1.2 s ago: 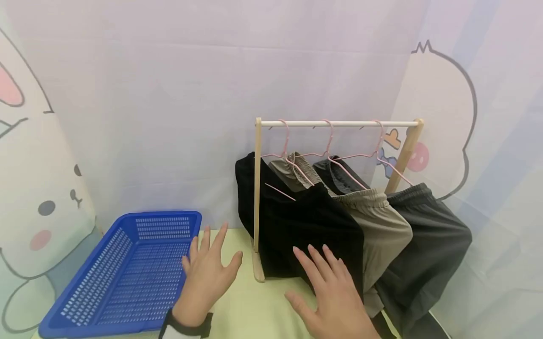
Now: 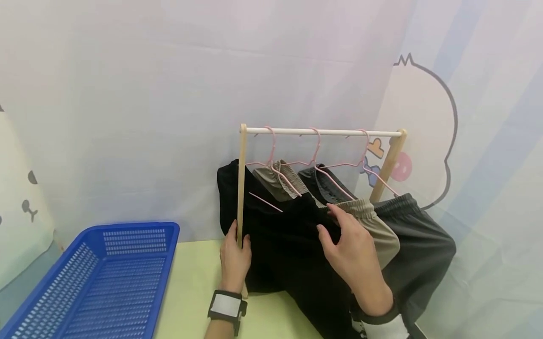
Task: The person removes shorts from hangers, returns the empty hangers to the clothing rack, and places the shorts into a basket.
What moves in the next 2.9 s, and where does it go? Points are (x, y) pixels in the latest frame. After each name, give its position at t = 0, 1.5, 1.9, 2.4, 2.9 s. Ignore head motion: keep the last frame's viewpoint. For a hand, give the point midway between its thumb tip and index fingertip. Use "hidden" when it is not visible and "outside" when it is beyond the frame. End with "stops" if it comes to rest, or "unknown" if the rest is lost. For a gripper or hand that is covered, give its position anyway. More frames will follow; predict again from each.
black shorts: (284, 245) (298, 246) (317, 254) (338, 276) (333, 294)
pink wire hanger: (273, 181) (289, 174) (313, 184) (341, 212) (342, 233)
left hand: (245, 226) (244, 225) (244, 225) (244, 225) (219, 213)
right hand: (326, 215) (350, 216) (383, 233) (434, 267) (448, 277)

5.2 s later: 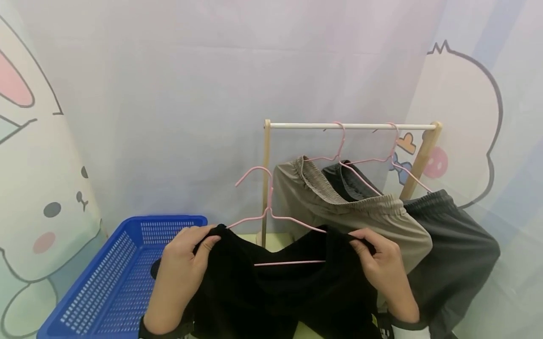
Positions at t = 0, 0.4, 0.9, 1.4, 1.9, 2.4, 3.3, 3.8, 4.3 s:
black shorts: (276, 290) (266, 290) (260, 292) (259, 293) (255, 294) (255, 295) (253, 299) (258, 297) (261, 300)
pink wire hanger: (270, 232) (263, 236) (254, 240) (257, 242) (249, 242) (251, 244) (253, 245) (266, 249) (277, 248)
left hand: (223, 231) (241, 226) (243, 228) (246, 230) (239, 228) (240, 229) (244, 233) (257, 236) (262, 237)
right hand: (350, 239) (345, 239) (330, 239) (315, 242) (340, 243) (345, 258) (329, 239) (314, 247) (327, 246)

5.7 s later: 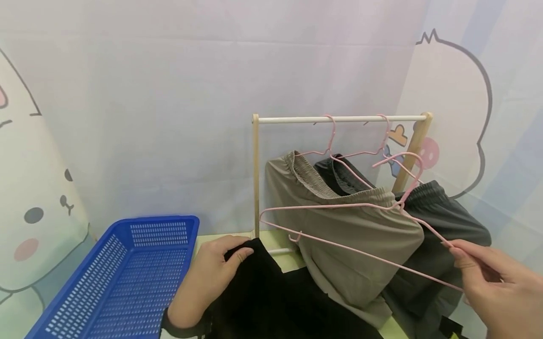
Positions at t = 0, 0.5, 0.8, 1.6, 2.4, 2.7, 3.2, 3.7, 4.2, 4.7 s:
black shorts: (267, 303) (283, 307) stops
pink wire hanger: (390, 223) (392, 214) (395, 209) (388, 205) (340, 182) (311, 162) (293, 172) (293, 172) (295, 173) (290, 172)
left hand: (256, 245) (265, 245) (260, 235) (260, 200) (263, 204) (263, 204) (263, 203) (264, 204) (252, 200) (156, 213)
right hand: (456, 242) (456, 239) (458, 237) (446, 234) (390, 204) (351, 174) (329, 182) (330, 185) (331, 185) (326, 208)

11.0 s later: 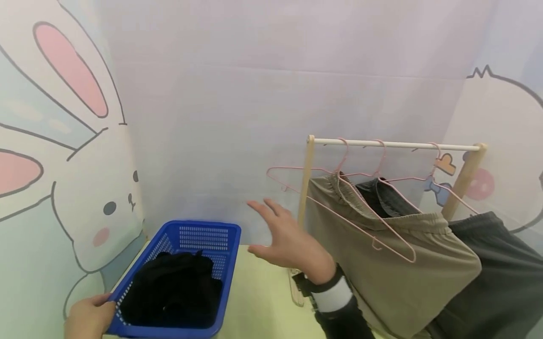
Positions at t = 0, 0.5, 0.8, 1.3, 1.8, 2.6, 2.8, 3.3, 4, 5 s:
right hand: (252, 224) (315, 244) (324, 255) (347, 259) (403, 255) (473, 245) (461, 242) (457, 242) (454, 243) (470, 244)

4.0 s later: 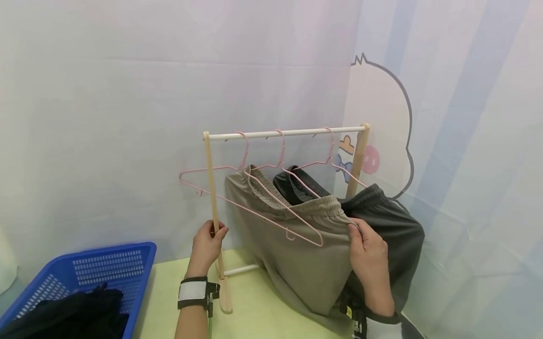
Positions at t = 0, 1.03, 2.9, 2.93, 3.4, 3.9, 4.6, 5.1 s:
khaki shorts: (299, 250) (301, 250) (362, 299) (362, 300) (363, 307) (337, 295) (303, 293) (269, 287)
pink wire hanger: (282, 179) (290, 176) (348, 251) (348, 252) (345, 260) (311, 246) (274, 238) (250, 232)
left hand: (230, 227) (229, 228) (229, 227) (229, 227) (229, 227) (219, 221) (233, 236) (199, 241)
right hand: (351, 220) (361, 218) (462, 274) (463, 275) (464, 276) (419, 253) (379, 237) (347, 232)

